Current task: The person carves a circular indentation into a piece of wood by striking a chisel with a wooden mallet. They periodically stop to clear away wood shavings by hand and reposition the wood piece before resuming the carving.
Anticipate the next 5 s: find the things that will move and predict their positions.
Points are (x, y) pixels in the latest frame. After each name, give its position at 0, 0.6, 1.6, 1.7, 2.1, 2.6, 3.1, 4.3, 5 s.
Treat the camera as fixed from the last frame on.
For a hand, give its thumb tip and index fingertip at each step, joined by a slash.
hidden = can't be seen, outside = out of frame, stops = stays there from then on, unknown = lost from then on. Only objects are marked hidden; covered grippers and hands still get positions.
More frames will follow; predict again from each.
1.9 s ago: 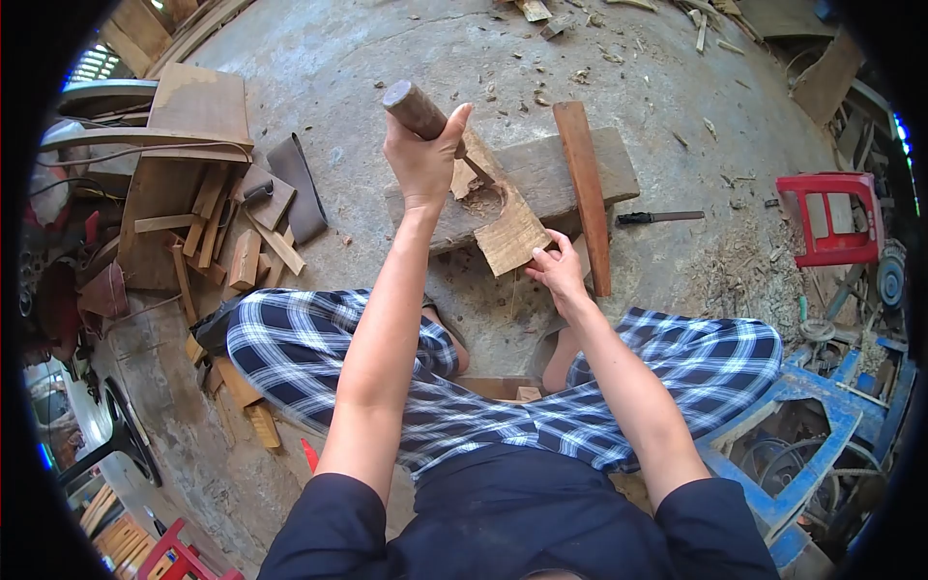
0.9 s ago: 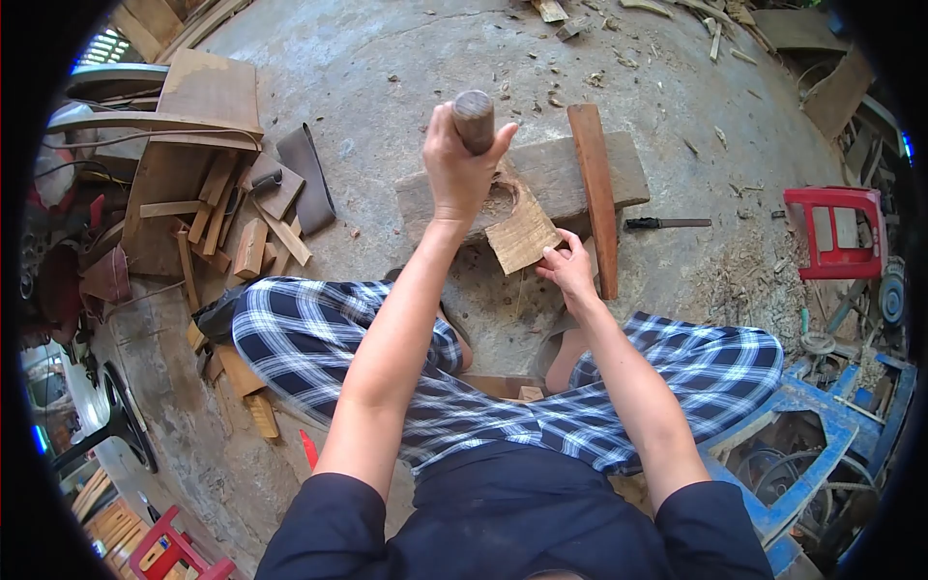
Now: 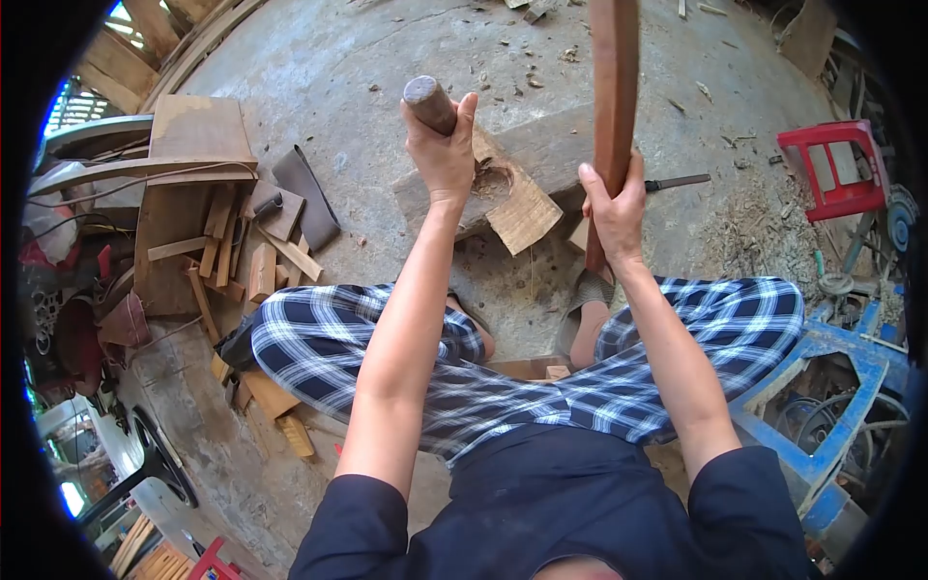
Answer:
wooden-handled chisel: (438, 116) (455, 127) (418, 123) (428, 122) (456, 124) (451, 120) (420, 120) stops
long reddish wooden mallet stick: (613, 130) (517, 123) (558, 213) (559, 202) (520, 121) (532, 129) (525, 128) (553, 215) (554, 215)
left hand: (474, 97)/(436, 102) (489, 110)/(453, 92) (448, 99)/(433, 114) (461, 100)/(442, 114) (485, 103)/(455, 89) (484, 107)/(454, 92) (450, 98)/(430, 97) (458, 106)/(443, 119) (457, 103)/(450, 126)
right hand: (583, 168)/(606, 151) (497, 140)/(503, 60) (534, 216)/(552, 179) (533, 208)/(552, 170) (494, 138)/(497, 47) (508, 157)/(515, 68) (497, 163)/(516, 66) (541, 226)/(562, 184) (541, 227)/(561, 185)

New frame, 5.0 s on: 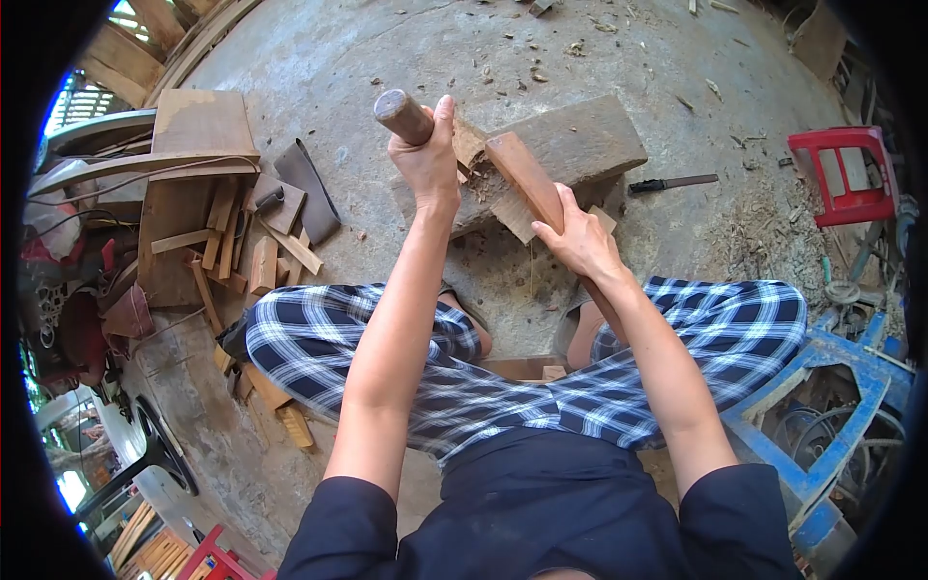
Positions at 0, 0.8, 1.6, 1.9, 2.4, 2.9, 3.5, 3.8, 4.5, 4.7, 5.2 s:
wooden-handled chisel: (412, 125) (447, 139) (392, 139) (424, 136) (377, 146) (405, 124) (434, 126) (441, 124) (384, 137) (389, 128) (442, 100)
long reddish wooden mallet stick: (552, 215) (508, 140) (555, 112) (502, 132) (548, 187) (552, 227) (554, 225) (563, 204) (563, 210) (554, 235) (567, 236)
left hand: (450, 100)/(442, 123) (486, 112)/(474, 109) (428, 116)/(416, 126) (459, 119)/(448, 118) (403, 114)/(397, 130) (440, 95)/(431, 112) (462, 99)/(455, 124) (473, 108)/(463, 126) (414, 104)/(400, 126) (416, 95)/(397, 115) (476, 77)/(470, 97)
right hand: (537, 227)/(560, 183) (489, 175)/(495, 88) (469, 143)/outside (476, 154)/(470, 63) (517, 182)/(535, 136) (532, 233)/(552, 195) (530, 231)/(549, 202) (533, 199)/(553, 167) (537, 216)/(557, 187) (530, 234)/(548, 212) (545, 213)/(551, 220)

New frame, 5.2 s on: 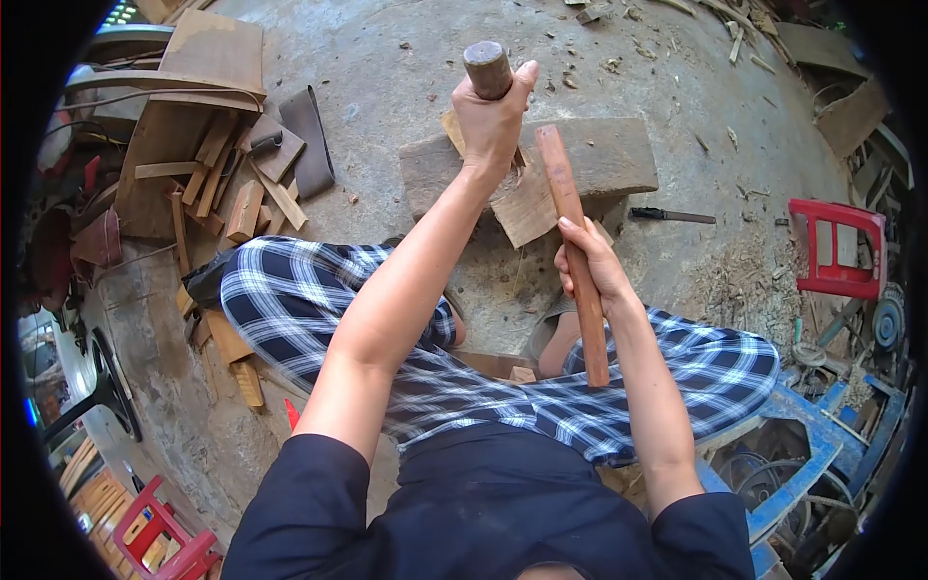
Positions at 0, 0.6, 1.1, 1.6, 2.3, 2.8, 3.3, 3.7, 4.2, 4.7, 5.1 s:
wooden-handled chisel: (492, 81) (521, 89) (535, 95) (533, 104) (538, 110) (608, 158) (590, 150) (525, 109) (536, 112) (498, 112) (508, 110)
long reddish wooden mallet stick: (576, 246) (589, 246) (595, 244) (603, 247) (620, 219) (746, 188) (630, 188) (689, 181) (671, 161) (608, 221) (665, 193)
left hand: (534, 68)/(521, 86) (562, 74)/(532, 82) (568, 116)/(549, 115) (574, 122)/(543, 108) (579, 122)/(555, 105) (610, 171)/(598, 142) (595, 163)/(584, 136) (549, 120)/(537, 114) (559, 127)/(546, 118) (532, 126)/(520, 123) (538, 119)/(524, 121)
right hand: (561, 220)/(561, 227) (574, 226)/(573, 229) (583, 224)/(580, 226) (591, 229)/(590, 224) (606, 208)/(606, 203) (728, 193)/(729, 165) (598, 200)/(632, 164) (662, 201)/(676, 178) (621, 199)/(645, 177) (590, 209)/(591, 198) (636, 177)/(642, 145)

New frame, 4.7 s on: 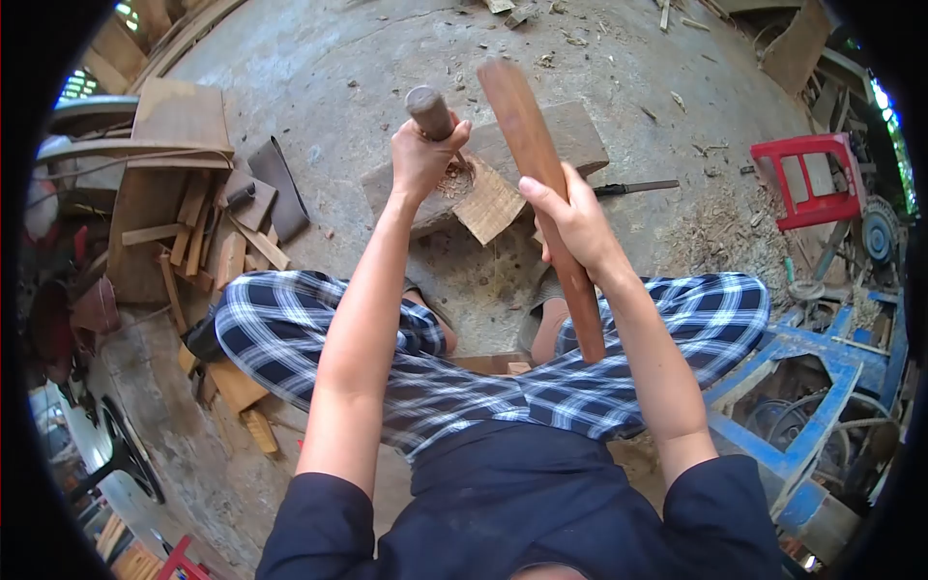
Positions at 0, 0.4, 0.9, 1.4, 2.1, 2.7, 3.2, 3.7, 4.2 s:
wooden-handled chisel: (435, 122) (443, 118) (413, 122) (447, 127) (463, 114) (459, 100) (468, 107) stops
long reddish wooden mallet stick: (548, 191) (575, 141) (547, 187) (559, 205) (557, 191) (551, 178) (553, 183) (560, 145) (579, 86)
left hand: (467, 127)/(456, 128) (471, 120)/(460, 125) (449, 122)/(439, 128) (476, 136)/(467, 133) (484, 127)/(473, 124) (485, 112)/(467, 111) stops
right hand: (524, 181)/(532, 177) (534, 129)/(549, 109) (519, 181)/(537, 171) (539, 202)/(547, 203) (537, 195)/(548, 195) (529, 184)/(543, 187) (533, 188)/(546, 190) (538, 147)/(548, 146) (545, 88)/(557, 78)

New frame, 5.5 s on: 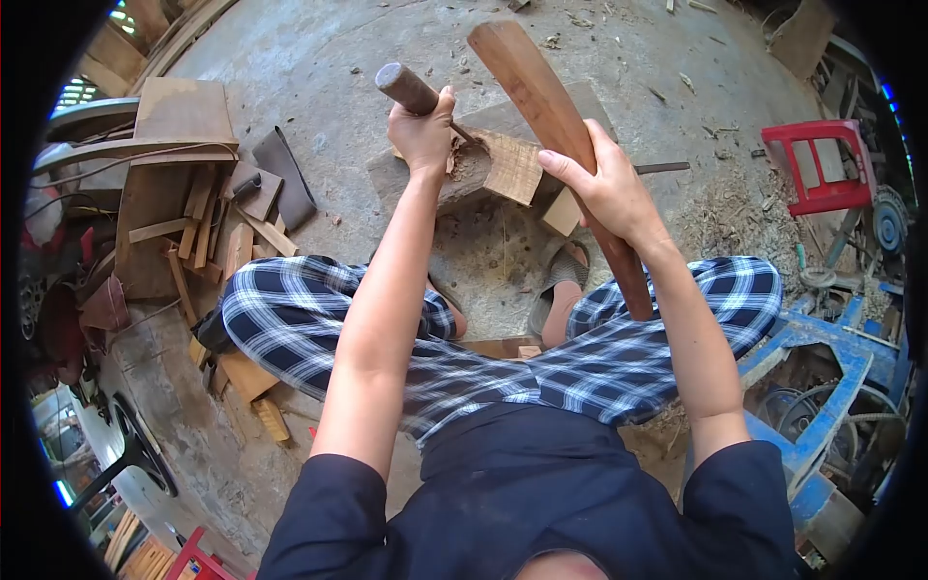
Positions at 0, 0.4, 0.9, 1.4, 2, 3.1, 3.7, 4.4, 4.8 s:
wooden-handled chisel: (418, 99) (378, 129) (452, 88) (463, 76) (468, 70) (454, 78) (475, 75) (481, 104) (453, 96)
long reddish wooden mallet stick: (576, 157) (570, 181) (573, 169) (584, 121) (586, 113) (585, 128) (590, 116) (538, 91) (582, 125)
left hand: (446, 90)/(436, 98) (406, 108)/(400, 119) (482, 86)/(468, 94) (498, 79)/(476, 84) (496, 76)/(477, 78) (487, 84)/(470, 91) (506, 85)/(482, 86) (507, 100)/(493, 90) (490, 101)/(474, 108)
right hand: (542, 155)/(563, 141) (542, 174)/(556, 169) (545, 167)/(561, 158) (545, 112)/(558, 102) (543, 104)/(558, 93) (549, 116)/(564, 109) (549, 103)/(561, 99) (516, 111)/(535, 68) (553, 118)/(567, 115)

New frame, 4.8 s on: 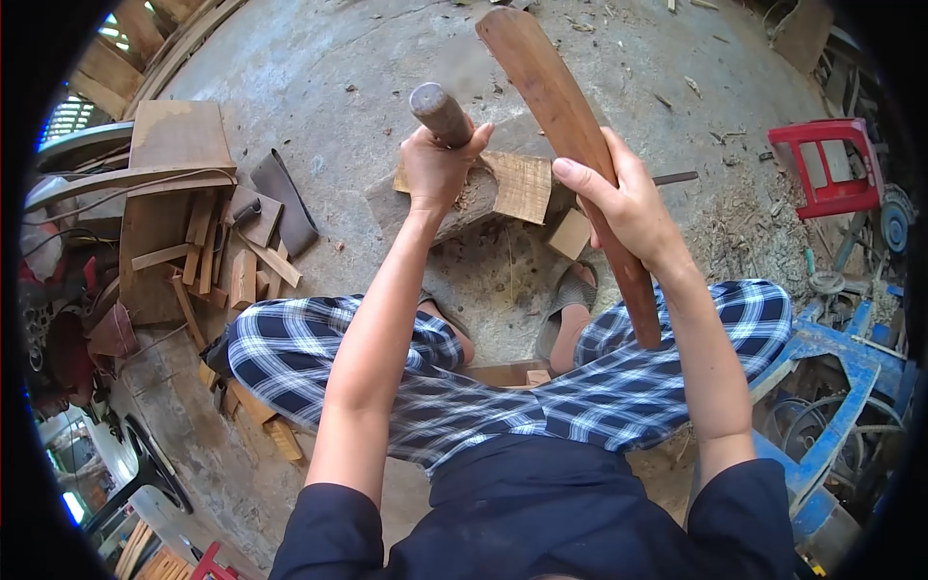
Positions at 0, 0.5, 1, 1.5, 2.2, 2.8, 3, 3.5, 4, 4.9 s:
wooden-handled chisel: (450, 125) (470, 135) (486, 137) (425, 126) (497, 116) (503, 118) (499, 110) (502, 115) (502, 114) (502, 127)
long reddish wooden mallet stick: (589, 162) (622, 136) (583, 132) (589, 196) (593, 177) (592, 187) (595, 187) (595, 188) (597, 181) (631, 128)
left hand: (488, 129)/(473, 137) (506, 145)/(487, 142) (511, 149)/(492, 143) (469, 133)/(458, 130) (512, 136)/(499, 128) (519, 141)/(507, 126) (516, 136)/(504, 121) (518, 138)/(505, 125) (519, 137)/(504, 127) (520, 150)/(504, 139)
right hand: (556, 161)/(572, 148) (582, 123)/(581, 106) (530, 134)/(555, 98) (557, 207)/(572, 185) (561, 189)/(577, 172) (564, 202)/(578, 184) (567, 203)/(583, 185) (567, 205)/(581, 185) (568, 199)/(580, 180) (567, 130)/(591, 94)

